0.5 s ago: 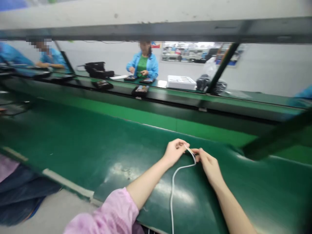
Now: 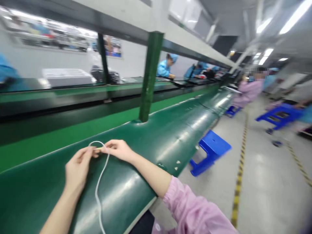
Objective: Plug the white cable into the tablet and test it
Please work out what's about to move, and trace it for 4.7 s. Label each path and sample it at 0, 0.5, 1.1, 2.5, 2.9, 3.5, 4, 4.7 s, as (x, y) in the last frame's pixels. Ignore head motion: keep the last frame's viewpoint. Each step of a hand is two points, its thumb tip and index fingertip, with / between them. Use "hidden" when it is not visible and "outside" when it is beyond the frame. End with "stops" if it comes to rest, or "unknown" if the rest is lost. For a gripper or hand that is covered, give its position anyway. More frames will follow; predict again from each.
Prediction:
white cable with tan plug: (101, 174) (113, 163) (118, 173) (117, 172) (110, 179) (117, 175) stops
left hand: (97, 147)/(94, 148) (101, 146)/(98, 146) (113, 152)/(104, 147) (106, 150)/(103, 148) stops
right hand: (96, 151)/(103, 150) (103, 149)/(105, 146) (105, 144)/(109, 146) (110, 141)/(114, 147) (108, 142)/(112, 145) (109, 142)/(111, 142) (109, 143)/(116, 150) (109, 142)/(112, 146)

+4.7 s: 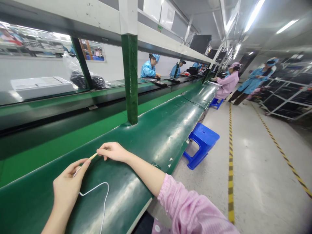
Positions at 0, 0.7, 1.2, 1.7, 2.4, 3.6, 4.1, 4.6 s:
white cable with tan plug: (107, 185) (107, 185) (107, 184) (107, 184) (101, 185) (105, 185) (106, 189) (106, 203)
left hand: (91, 161)/(87, 162) (88, 161)/(85, 164) (89, 160)/(85, 164) (87, 161)/(86, 160) (78, 164)/(76, 159) (90, 161)/(95, 157) (93, 164)/(96, 163) (103, 168)/(105, 167)
right hand: (96, 152)/(98, 155) (93, 158)/(96, 155) (93, 156)/(95, 154) (93, 160)/(94, 157) (93, 159)/(95, 162) (96, 151)/(98, 148) (100, 145)/(99, 150) (97, 150)/(98, 149)

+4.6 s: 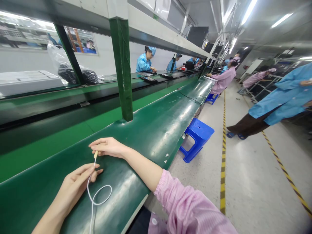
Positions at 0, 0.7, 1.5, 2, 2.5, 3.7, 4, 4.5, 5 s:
white cable with tan plug: (100, 203) (101, 209) (95, 207) (85, 183) (68, 181) (82, 161) (114, 124) (110, 161) (104, 130)
left hand: (95, 168)/(98, 167) (94, 163)/(97, 163) (84, 163)/(92, 163) (60, 164)/(70, 162) outside/(28, 173) outside/(2, 184) outside outside outside
right hand: (88, 149)/(89, 148) (87, 155)/(87, 152) (84, 150)/(89, 149) (78, 177)/(82, 166) unknown

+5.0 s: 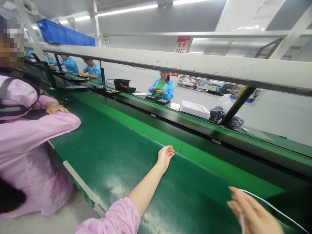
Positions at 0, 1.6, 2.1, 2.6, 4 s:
white cable with tan plug: (253, 196) hidden hidden (277, 201) (208, 186)
left hand: (168, 143)/(171, 146) (226, 210)/(224, 213) (225, 211)/(223, 214) (226, 211)/(223, 214) (198, 167)/(194, 168)

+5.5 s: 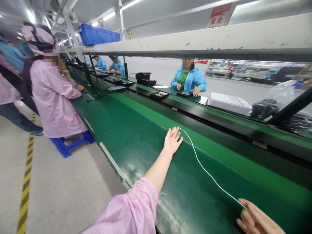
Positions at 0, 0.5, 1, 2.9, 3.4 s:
white cable with tan plug: (210, 175) (208, 181) (208, 179) (208, 175) (201, 178)
left hand: (171, 129)/(174, 128) (173, 129)/(178, 126) (171, 127)/(179, 126) (173, 126)/(179, 128) (179, 127)/(181, 132)

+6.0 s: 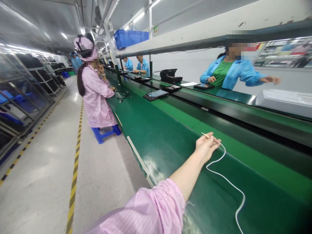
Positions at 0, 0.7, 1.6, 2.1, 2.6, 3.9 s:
white cable with tan plug: (223, 176) (240, 194) (249, 224) outside outside outside
left hand: (216, 134)/(213, 134) (221, 138)/(215, 135) (282, 185)/(261, 167) outside outside outside

